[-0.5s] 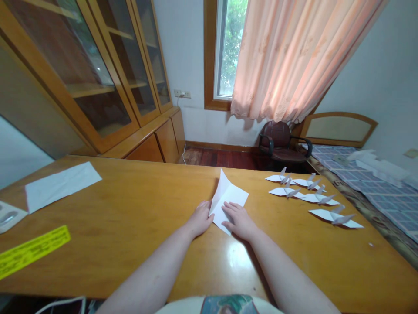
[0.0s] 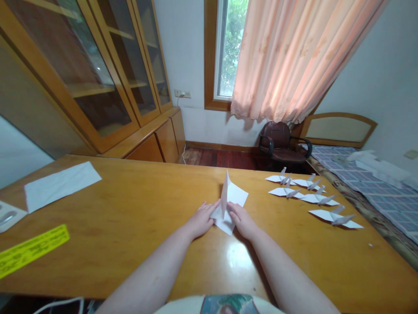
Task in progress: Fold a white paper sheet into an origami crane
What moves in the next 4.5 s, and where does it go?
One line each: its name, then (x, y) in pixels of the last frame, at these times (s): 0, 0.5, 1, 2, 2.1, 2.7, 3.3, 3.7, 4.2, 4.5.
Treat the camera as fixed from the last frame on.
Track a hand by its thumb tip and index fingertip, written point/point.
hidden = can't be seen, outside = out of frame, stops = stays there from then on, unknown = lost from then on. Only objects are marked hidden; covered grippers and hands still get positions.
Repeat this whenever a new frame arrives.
left hand: (213, 218)/(221, 201) (223, 229)/(225, 210) (221, 223)/(222, 208) (214, 217)/(217, 199) (211, 218)/(218, 200) (209, 218)/(220, 202) (221, 224)/(225, 211) (221, 223)/(224, 213) (221, 223)/(225, 212) (222, 223)/(222, 206)
right hand: (229, 212)/(224, 204) (229, 209)/(225, 204) (225, 218)/(223, 208) (222, 221)/(216, 214) (222, 222)/(216, 214) (226, 221)/(221, 214) (237, 204)/(235, 210) (238, 204)/(238, 212) (232, 207)/(234, 212) (228, 214)/(226, 210)

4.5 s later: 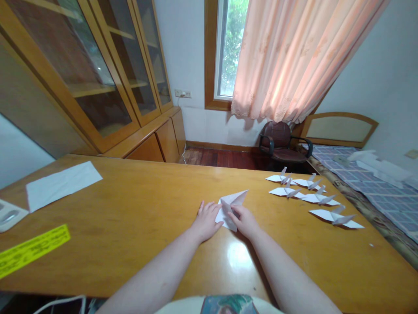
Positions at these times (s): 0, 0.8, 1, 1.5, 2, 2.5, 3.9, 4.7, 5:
white origami paper sheet: (229, 208) (228, 210) (229, 214) (223, 213) (222, 216) (224, 212) (224, 217) (223, 212) (223, 212)
left hand: (222, 223)/(223, 205) (226, 227)/(224, 206) (225, 228)/(224, 207) (225, 223)/(224, 207) (221, 218)/(218, 202) (217, 213)/(215, 202) (225, 226)/(227, 209) (213, 210)/(214, 201) (212, 210)/(218, 206)
right hand: (228, 213)/(226, 209) (226, 224)/(221, 219) (238, 213)/(238, 221) (224, 221)/(223, 205) (220, 227)/(221, 207) (227, 218)/(230, 202) (228, 218)/(225, 204) (230, 215)/(229, 202) (230, 215)/(228, 204)

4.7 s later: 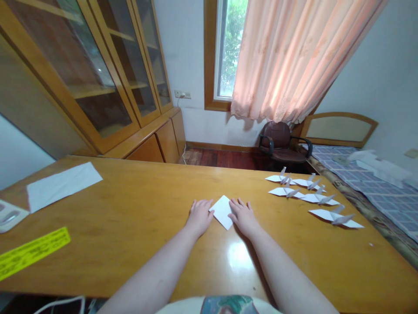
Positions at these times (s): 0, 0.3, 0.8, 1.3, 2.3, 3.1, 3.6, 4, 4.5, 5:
white origami paper sheet: (223, 212) (223, 212) (222, 215) (220, 218) (221, 217) (224, 216) (224, 216) (224, 218) (226, 219) (226, 222)
left hand: (213, 211)/(213, 201) (212, 210)/(217, 206) (216, 215)/(218, 206) (216, 211)/(218, 202) (217, 217)/(216, 214) (222, 229)/(223, 209) (224, 229)/(224, 207) unknown
right hand: (229, 215)/(229, 202) (230, 215)/(228, 204) (226, 221)/(224, 210) (224, 228)/(220, 214) (224, 225)/(224, 207) (230, 211)/(233, 213) (231, 211)/(228, 211) (234, 211)/(227, 209) (235, 211)/(229, 211) (230, 219)/(229, 218)

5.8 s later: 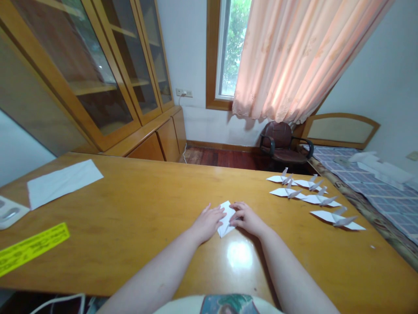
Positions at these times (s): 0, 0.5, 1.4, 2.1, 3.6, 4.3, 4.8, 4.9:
right hand: (231, 224)/(230, 222) (229, 215)/(231, 209) (226, 221)/(226, 207) (226, 226)/(225, 205) (226, 226)/(226, 205) (223, 228)/(226, 207) (222, 232)/(222, 210) (223, 232)/(222, 209)

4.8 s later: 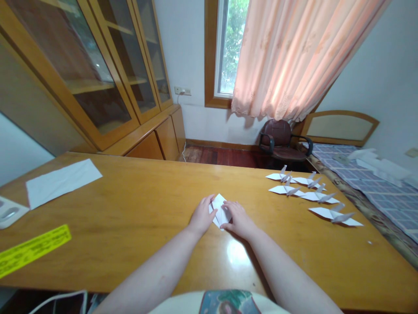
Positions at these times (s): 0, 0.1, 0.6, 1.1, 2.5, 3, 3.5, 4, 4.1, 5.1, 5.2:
white origami paper sheet: (219, 211) (219, 211) (223, 211) (230, 207) (224, 215) (224, 214) (224, 215) (225, 214) (225, 214) (224, 208) (225, 208)
left hand: (215, 210)/(215, 196) (214, 209)/(212, 194) (214, 202)/(218, 198) (219, 209)/(216, 191) (217, 233)/(223, 210) (215, 224)/(221, 210) (216, 215)/(222, 205) (221, 215)/(220, 216) (221, 213)/(219, 215) (224, 218)/(223, 205) (223, 218)/(223, 205)
right hand: (221, 230)/(221, 207) (222, 229)/(221, 206) (221, 223)/(219, 207) (234, 206)/(229, 200) (229, 213)/(227, 211) (228, 220)/(227, 210) (228, 219)/(227, 210) (228, 215)/(227, 211) (228, 213)/(227, 211) (236, 208)/(231, 201) (239, 207)/(231, 203)

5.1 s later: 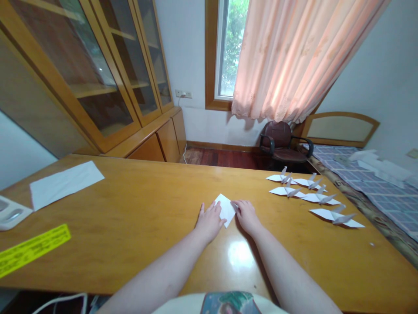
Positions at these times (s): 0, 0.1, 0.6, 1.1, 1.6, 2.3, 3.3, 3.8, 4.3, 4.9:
white origami paper sheet: (225, 209) (225, 210) (225, 208) (225, 207) (225, 204) (226, 205) (221, 208) (221, 212) (222, 217) (227, 225)
left hand: (225, 220)/(224, 206) (224, 220)/(224, 207) (218, 216)/(224, 207) (218, 215)/(224, 203) (227, 222)/(230, 210) (228, 227)/(233, 213) (218, 209)/(219, 199) (215, 208)/(217, 202) (218, 207)/(219, 207) (217, 220)/(222, 211)
right hand: (237, 209)/(231, 203) (240, 209)/(231, 204) (235, 210)/(231, 208) (230, 207)/(231, 205) (232, 200)/(233, 196) (233, 212)/(238, 193) (225, 212)/(224, 205) (225, 210)/(225, 198) (225, 207)/(226, 208) (227, 213)/(224, 215)

